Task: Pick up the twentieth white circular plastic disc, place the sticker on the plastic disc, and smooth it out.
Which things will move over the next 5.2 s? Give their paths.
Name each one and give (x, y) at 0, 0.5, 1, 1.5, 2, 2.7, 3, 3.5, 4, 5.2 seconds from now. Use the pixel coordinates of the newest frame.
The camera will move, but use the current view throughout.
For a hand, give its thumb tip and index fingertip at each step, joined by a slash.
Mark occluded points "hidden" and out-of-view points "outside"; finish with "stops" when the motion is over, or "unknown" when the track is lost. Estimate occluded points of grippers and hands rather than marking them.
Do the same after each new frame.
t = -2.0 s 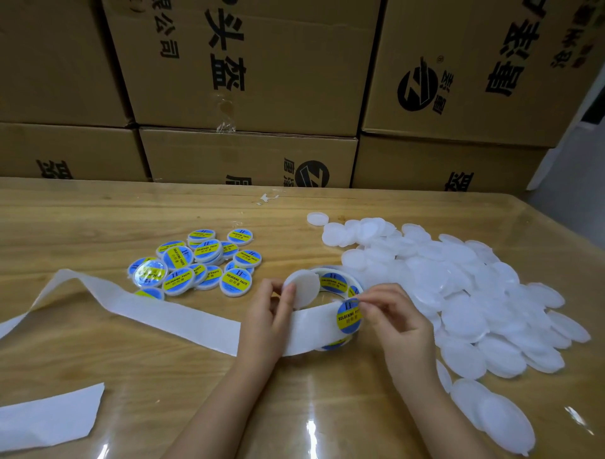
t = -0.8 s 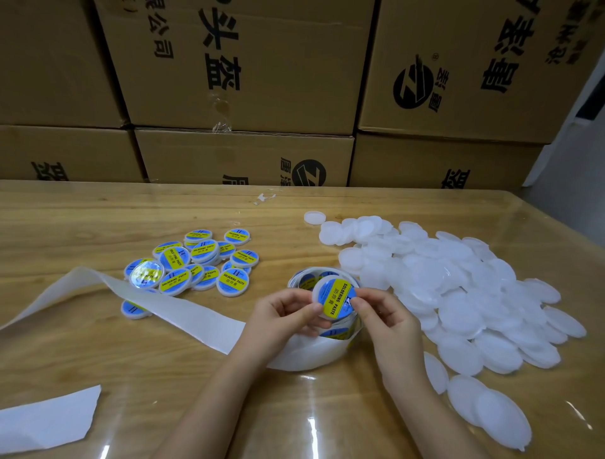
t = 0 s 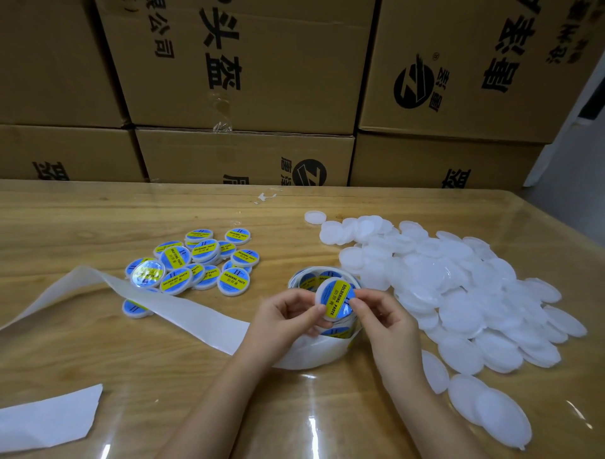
white plastic disc: (335, 298) (328, 296) (338, 301) (336, 303) (342, 330) (322, 314) (332, 335) (315, 311) (334, 331) (332, 304)
round blue and yellow sticker: (337, 298) (330, 296) (338, 301) (336, 303) (342, 330) (322, 314) (332, 335) (315, 311) (334, 331) (332, 304)
left hand: (325, 307)/(328, 304) (316, 303)/(319, 300) (324, 307)/(327, 305) (321, 294)/(330, 296) (333, 312)/(346, 317) (306, 288)/(322, 303) (329, 306)/(335, 326) (302, 284)/(318, 299) (331, 299)/(329, 323) (321, 298)/(329, 280)
right hand: (350, 302)/(350, 295) (360, 294)/(343, 293) (343, 304)/(358, 277) (350, 306)/(348, 282) (343, 308)/(344, 284) (339, 315)/(353, 275) (335, 319)/(349, 277) (331, 323)/(346, 278) (321, 330)/(337, 281) (341, 307)/(344, 297)

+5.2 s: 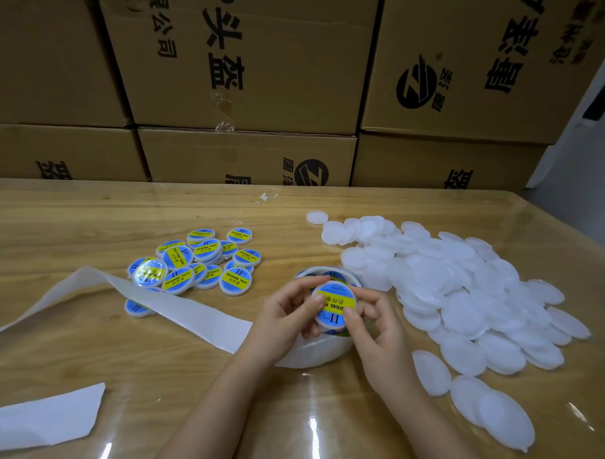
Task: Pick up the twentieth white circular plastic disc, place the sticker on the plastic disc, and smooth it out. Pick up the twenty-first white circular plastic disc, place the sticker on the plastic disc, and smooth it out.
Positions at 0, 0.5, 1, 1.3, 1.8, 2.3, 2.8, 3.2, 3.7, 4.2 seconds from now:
white plastic disc: (334, 305) (335, 318) (328, 313) (330, 313) (328, 317) (341, 304) (296, 275) (220, 282) (216, 282) (204, 275)
round blue and yellow sticker: (334, 305) (335, 318) (328, 313) (330, 313) (328, 317) (341, 304) (296, 275) (220, 282) (216, 282) (204, 275)
left hand: (323, 298)/(331, 281) (337, 308)/(336, 286) (317, 290)/(329, 293) (333, 300)/(332, 288) (322, 294)/(334, 296) (331, 313)/(333, 277) (313, 296)/(289, 259) (231, 294)/(199, 279) (221, 304)/(212, 303) (236, 287)/(229, 276)
right hand: (343, 307)/(346, 297) (347, 303)/(343, 296) (337, 313)/(334, 297) (342, 308)/(338, 299) (337, 314)/(335, 300) (355, 300)/(352, 289) (352, 308)/(355, 276) (368, 306)/(357, 289) (379, 299)/(370, 289) (403, 295)/(404, 277)

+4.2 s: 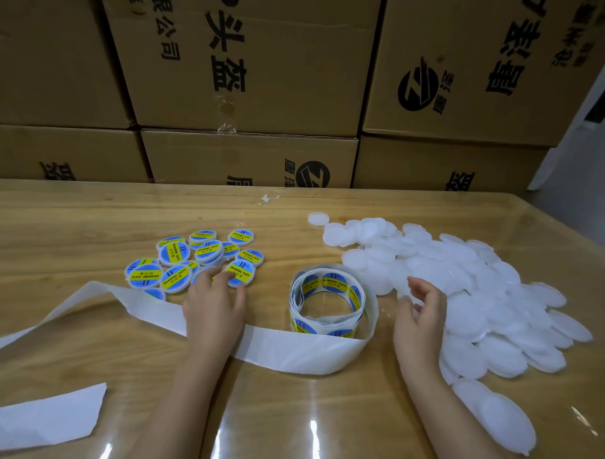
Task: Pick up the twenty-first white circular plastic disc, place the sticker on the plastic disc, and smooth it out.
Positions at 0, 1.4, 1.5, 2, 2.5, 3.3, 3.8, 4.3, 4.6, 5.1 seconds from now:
sticker roll with trailing backing strip: (328, 303) (327, 295) (326, 294) (326, 294) (344, 294) (340, 298) (346, 295) stops
white plastic disc: hidden (352, 317) (351, 319) (346, 318) (324, 301) (312, 285) (320, 294) (327, 304) (327, 305) (321, 301)
round blue and yellow sticker: hidden hidden hidden hidden (343, 323) (315, 333) (311, 345) (306, 360) (306, 360) (314, 357)
left hand: (237, 288)/(230, 277) (349, 319)/(349, 293) (345, 313)/(338, 311) (338, 317)/(334, 317) (315, 295)/(305, 307) (305, 285)/(288, 302) (312, 291)/(309, 303) (318, 302)/(313, 312) (318, 301)/(313, 313) (312, 298)/(306, 314)
right hand: (405, 297)/(405, 279) (370, 326)/(366, 294) (369, 320)/(369, 292) (363, 318)/(349, 307) (349, 315)/(345, 310) (333, 322)/(332, 323) (323, 331)/(320, 326) (310, 340)/(302, 337) (310, 342)/(304, 343) (317, 335)/(313, 334)

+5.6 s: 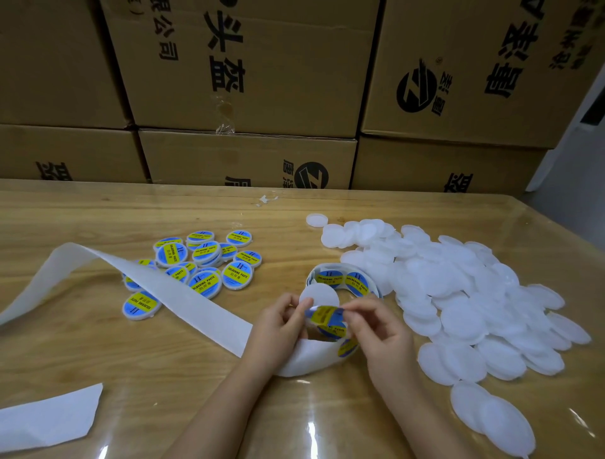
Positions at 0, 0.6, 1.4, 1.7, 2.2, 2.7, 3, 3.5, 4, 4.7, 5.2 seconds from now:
white plastic disc: (319, 300) (328, 304) (330, 304) (331, 304) (332, 305) (330, 307) (331, 307) (333, 315) (346, 334) (322, 306) (339, 344)
round blue and yellow sticker: (327, 317) (338, 301) (332, 305) (332, 305) (334, 307) (331, 307) (331, 307) (333, 315) (346, 334) (322, 306) (339, 344)
left hand: (309, 300)/(306, 317) (318, 308)/(323, 312) (317, 309)/(324, 309) (318, 309)/(325, 310) (320, 313)/(325, 312) (324, 312)/(326, 316) (320, 308)/(326, 317) (321, 312)/(326, 322) (330, 323)/(337, 337) (306, 301)/(314, 315) (326, 321)/(327, 345)
right hand: (342, 312)/(342, 312) (353, 304)/(353, 296) (346, 307)/(347, 301) (346, 308)/(347, 301) (345, 310)/(347, 306) (340, 310)/(355, 295) (328, 320)/(344, 294) (350, 308)/(362, 287) (334, 315)/(351, 292) (332, 321)/(349, 284) (336, 318)/(352, 284)

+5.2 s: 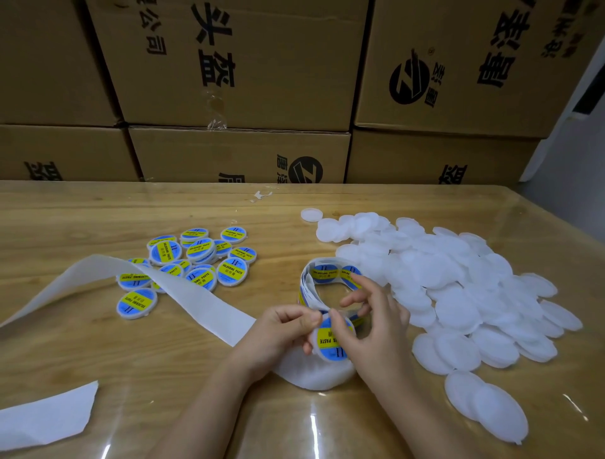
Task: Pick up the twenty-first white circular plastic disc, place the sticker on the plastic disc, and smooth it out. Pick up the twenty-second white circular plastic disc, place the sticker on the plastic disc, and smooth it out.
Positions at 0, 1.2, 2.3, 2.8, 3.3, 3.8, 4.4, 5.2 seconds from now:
white plastic disc: (334, 337) (320, 307) (331, 300) (334, 302) (324, 301) (326, 305) (302, 284) (219, 276)
round blue and yellow sticker: (334, 337) (320, 307) (331, 300) (334, 302) (324, 301) (326, 305) (302, 284) (219, 275)
left hand: (321, 315)/(322, 338) (311, 303)/(306, 316) (318, 308)/(321, 302) (334, 321)/(331, 302) (309, 298)/(314, 286) (321, 306)/(322, 282) (295, 293)/(294, 265) (231, 306)/(228, 294)
right hand: (330, 311)/(345, 277) (320, 317)/(331, 288) (341, 297)/(344, 289) (338, 300)/(344, 296) (327, 308)/(335, 297) (334, 307)/(344, 311) (340, 301)/(342, 299) (375, 290)/(360, 290)

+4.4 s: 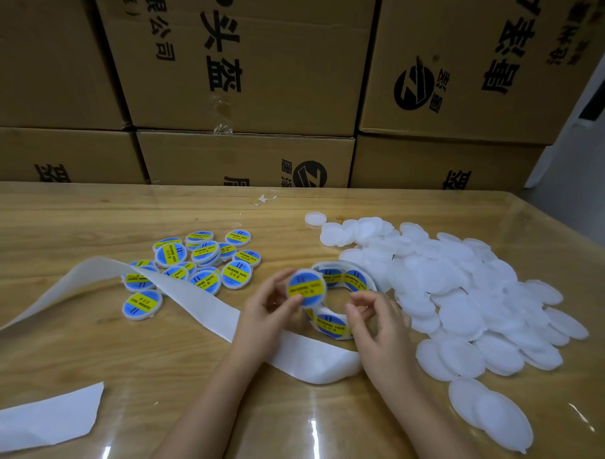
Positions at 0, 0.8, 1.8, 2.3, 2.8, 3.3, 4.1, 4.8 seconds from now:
white plastic disc: (306, 289) (224, 279) (227, 292) stops
round blue and yellow sticker: (306, 289) (224, 278) (227, 291) stops
white plastic disc: hidden hidden (406, 302) (382, 284) (336, 311) (326, 302) (312, 290) (320, 302)
left hand: (299, 297)/(298, 269) (235, 309)/(232, 297) (342, 337)/(340, 336) (310, 322)/(330, 326) (319, 305)/(327, 326) (314, 302)/(312, 318) (305, 293)/(302, 302) (313, 302)/(308, 312)
right hand: (344, 305)/(346, 303) (379, 295)/(364, 295) (404, 309)/(408, 301) (392, 286)/(394, 284) (350, 306)/(348, 298) (352, 307)/(344, 301) (326, 325)/(323, 328) (316, 335)/(310, 335)

